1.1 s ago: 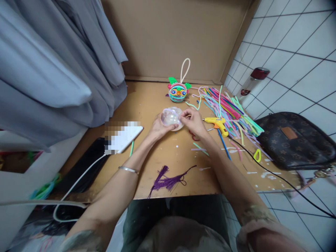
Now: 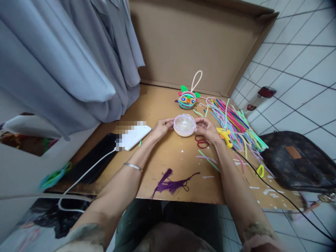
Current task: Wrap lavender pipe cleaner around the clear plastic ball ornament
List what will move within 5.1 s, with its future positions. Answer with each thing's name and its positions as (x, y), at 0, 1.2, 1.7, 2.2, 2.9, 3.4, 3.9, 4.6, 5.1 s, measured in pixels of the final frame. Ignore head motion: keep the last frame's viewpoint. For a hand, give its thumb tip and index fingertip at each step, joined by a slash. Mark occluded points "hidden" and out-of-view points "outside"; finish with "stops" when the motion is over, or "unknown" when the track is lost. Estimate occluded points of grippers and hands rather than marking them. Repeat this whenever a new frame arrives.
left hand: (177, 122)/(177, 120) (175, 126)/(173, 125) (176, 129)/(173, 126) (178, 129)/(177, 127) (177, 130)/(178, 128) (178, 130)/(176, 128) stops

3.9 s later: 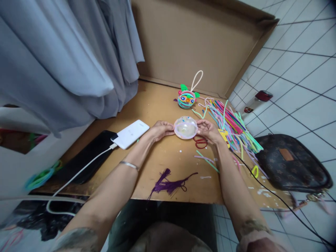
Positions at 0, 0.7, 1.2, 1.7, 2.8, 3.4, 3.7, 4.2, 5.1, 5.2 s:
left hand: (175, 129)/(174, 128) (175, 130)/(173, 128) (176, 130)/(173, 128) (176, 130)/(174, 129) (176, 130)/(174, 129) (177, 128)/(174, 127) (178, 127)/(173, 126) (177, 126)/(174, 126) (177, 123)/(174, 127) (179, 123)/(175, 126)

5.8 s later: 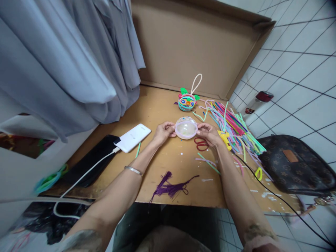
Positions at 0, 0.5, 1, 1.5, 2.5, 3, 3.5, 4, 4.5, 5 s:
clear plastic ball ornament with lavender pipe cleaner trim: (186, 127) (185, 128) (185, 128) (185, 128) (185, 128) (186, 128) (182, 127) (178, 125) stops
left hand: (178, 126)/(174, 127) (174, 126)/(172, 128) (175, 126)/(174, 128) (177, 128)/(173, 128) (175, 126)/(174, 128) (173, 130)/(175, 130) (184, 127)/(173, 125) (186, 131)/(170, 122) (184, 130)/(169, 122) (183, 129)/(169, 122)
right hand: (196, 133)/(199, 128) (194, 133)/(198, 129) (195, 133)/(199, 129) (195, 133)/(198, 129) (195, 133)/(198, 129) (194, 133)/(198, 129) (190, 134)/(195, 129) (184, 134)/(190, 129) (182, 133)/(187, 130) (181, 133)/(187, 129)

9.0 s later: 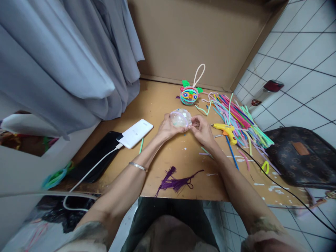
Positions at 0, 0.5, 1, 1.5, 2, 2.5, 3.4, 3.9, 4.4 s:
left hand: (187, 129)/(173, 117) (188, 129)/(173, 117) (187, 129)/(173, 117) (188, 129)/(174, 117) (187, 128)/(174, 116) (187, 128)/(174, 116) (187, 128)/(173, 116) (178, 114)/(173, 114) (168, 108)/(173, 114)

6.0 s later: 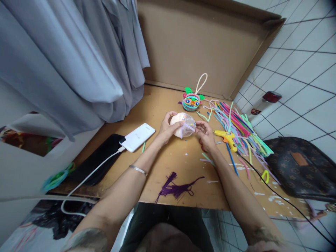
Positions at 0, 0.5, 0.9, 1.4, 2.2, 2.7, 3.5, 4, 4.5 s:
clear plastic ball ornament with lavender pipe cleaner trim: (183, 125) (186, 131) (187, 132) (187, 131) (184, 128) (187, 129) stops
yellow hot glue gun: (227, 137) (227, 137) (227, 137) (227, 137) (227, 137) (226, 136) (217, 126) (214, 128) (214, 128)
left hand: (184, 124)/(177, 116) (188, 131)/(184, 122) (191, 138)/(185, 122) (192, 137)/(186, 122) (189, 132)/(182, 119) (191, 135)/(185, 120) (193, 140)/(189, 122) stops
right hand: (194, 129)/(197, 124) (187, 135)/(188, 122) (189, 135)/(190, 123) (191, 134)/(192, 123) (212, 126)/(216, 123) (222, 137)/(228, 141) (215, 132)/(223, 128) (213, 133)/(220, 129) (214, 133)/(220, 130)

